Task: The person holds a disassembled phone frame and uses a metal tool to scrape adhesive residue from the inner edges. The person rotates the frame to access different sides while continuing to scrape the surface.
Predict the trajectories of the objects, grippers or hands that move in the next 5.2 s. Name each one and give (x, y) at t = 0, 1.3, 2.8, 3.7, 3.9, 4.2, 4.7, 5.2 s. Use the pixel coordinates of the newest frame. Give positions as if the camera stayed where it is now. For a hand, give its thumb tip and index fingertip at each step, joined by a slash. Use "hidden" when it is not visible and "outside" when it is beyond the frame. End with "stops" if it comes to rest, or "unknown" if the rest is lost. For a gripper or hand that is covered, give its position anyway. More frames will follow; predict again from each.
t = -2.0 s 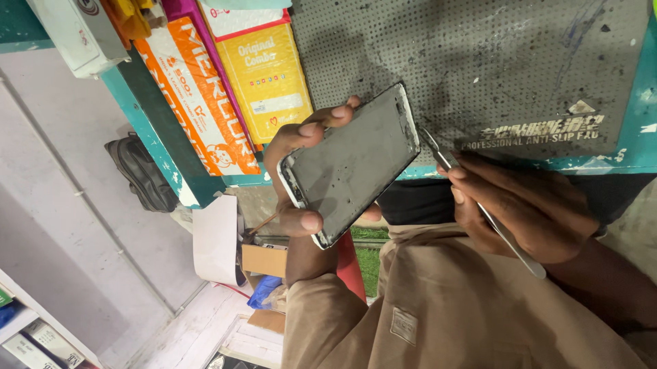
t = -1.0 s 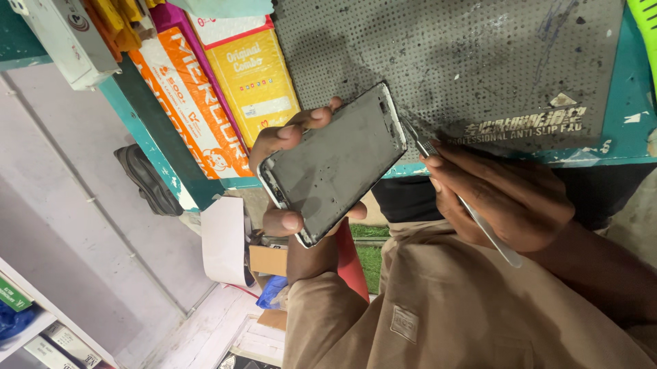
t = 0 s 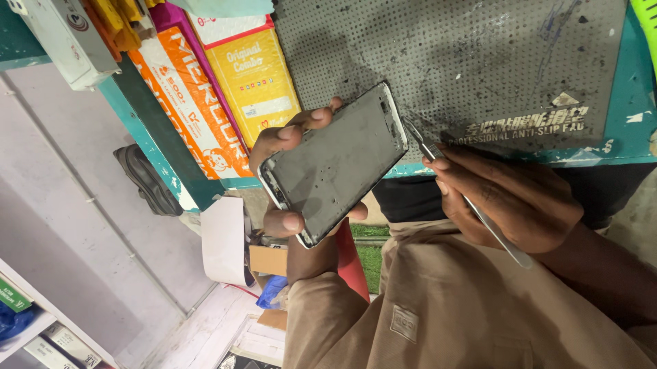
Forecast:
gray disassembled phone frame: (335, 164) (336, 164) (334, 166) (299, 241) (310, 241) (321, 245) (298, 206) (311, 174)
curved metal tweezers: (465, 197) (469, 198) (469, 183) (433, 184) (431, 185) (439, 164) (488, 139) (551, 113)
left hand: (319, 220)/(290, 143) (332, 222)/(289, 144) (333, 220)/(291, 148) (253, 307)/(230, 237) (289, 300)/(251, 236) (280, 291)/(263, 225) (303, 261)/(234, 235) (334, 223)/(271, 206)
right hand: (445, 178)/(440, 161) (450, 171)/(440, 159) (445, 169)/(450, 142) (389, 206)/(398, 198) (401, 201)/(405, 195) (397, 179)/(409, 176) (453, 140)/(455, 96) (516, 139)/(524, 85)

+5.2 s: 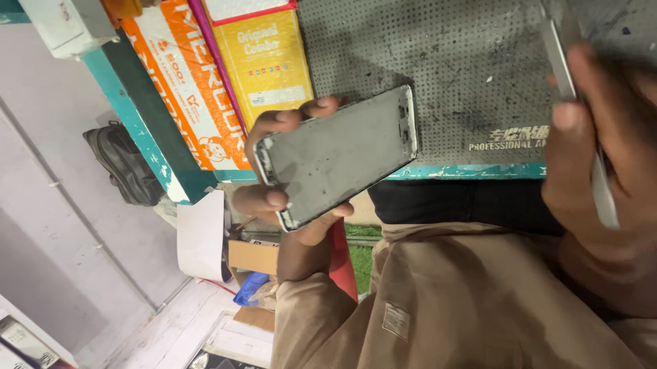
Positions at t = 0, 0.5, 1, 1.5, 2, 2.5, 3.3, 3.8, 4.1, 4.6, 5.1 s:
gray disassembled phone frame: (337, 158) (341, 135) (349, 135) (347, 143) (355, 144) (383, 146) (378, 145) (380, 142) (377, 147) stops
curved metal tweezers: (577, 113) (489, 188) (482, 191) (486, 191) (491, 187) (491, 187) (496, 182) (492, 183) (484, 185) (485, 187) (480, 188)
left hand: (357, 212)/(291, 190) (363, 188)/(288, 188) (374, 187)/(294, 183) (376, 193)/(299, 193) (391, 203)/(318, 203) (429, 198)/(369, 198) (372, 210)/(356, 124) (365, 204)/(356, 107) (363, 207)/(354, 110) (361, 209)/(356, 119) (361, 207)/(355, 124)
right hand: (538, 138)/(552, 84) (473, 193)/(475, 167) (465, 195)/(469, 172) (463, 194)/(470, 168) (464, 182)/(467, 157) (458, 168)/(468, 149) (465, 172)/(473, 146) (469, 166)/(470, 147) (471, 169)/(471, 155) (460, 168)/(462, 153) (461, 176)/(463, 158)

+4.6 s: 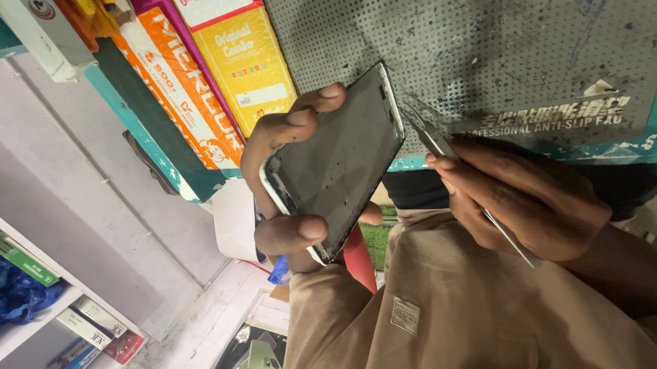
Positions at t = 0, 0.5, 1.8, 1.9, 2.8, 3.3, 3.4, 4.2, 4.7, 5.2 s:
gray disassembled phone frame: (335, 163) (332, 163) (329, 162) (329, 162) (328, 162) (324, 163) (321, 161) (323, 161) stops
curved metal tweezers: (467, 191) (463, 190) (467, 189) (467, 190) (463, 187) (457, 184) (455, 182) (458, 184) (455, 181) (460, 186)
left hand: (324, 227)/(311, 133) (321, 227)/(309, 140) (311, 223)/(301, 136) (307, 228)/(299, 134) (305, 223)/(302, 142) (319, 226)/(293, 146) (337, 230)/(295, 172) (330, 227)/(294, 150) (320, 224)/(295, 142) (378, 215)/(303, 231)

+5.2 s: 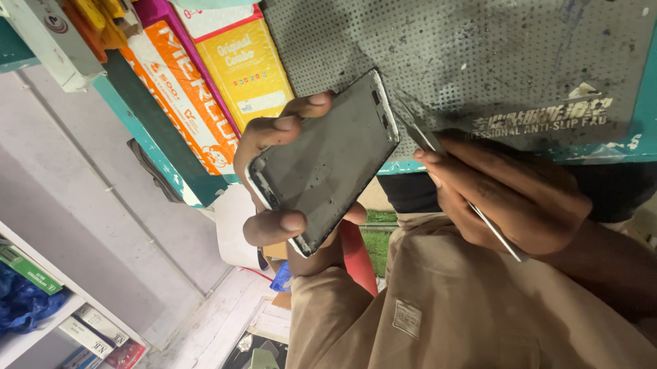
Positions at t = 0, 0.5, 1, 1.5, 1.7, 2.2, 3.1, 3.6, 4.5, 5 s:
gray disassembled phone frame: (325, 162) (322, 162) (325, 160) (320, 158) (321, 160) (321, 160) (321, 160) (313, 162) stops
curved metal tweezers: (456, 184) (457, 184) (458, 176) (468, 184) (469, 185) (469, 184) (468, 184) (458, 189) (469, 192) (478, 186)
left hand: (375, 213)/(302, 228) (375, 218)/(303, 228) (358, 220)/(290, 223) (362, 216)/(287, 216) (360, 220)/(286, 223) (329, 219)/(280, 156) (293, 217)/(285, 140) (272, 221)/(271, 139) (285, 219)/(267, 146) (287, 219)/(266, 139)
right hand: (438, 162)/(430, 149) (439, 166)/(432, 150) (442, 155)/(431, 146) (445, 166)/(435, 148) (456, 170)/(447, 155) (446, 171)/(445, 154) (450, 166)/(443, 154) (445, 164)/(432, 155) (462, 178)/(478, 172) (469, 183)/(475, 164)

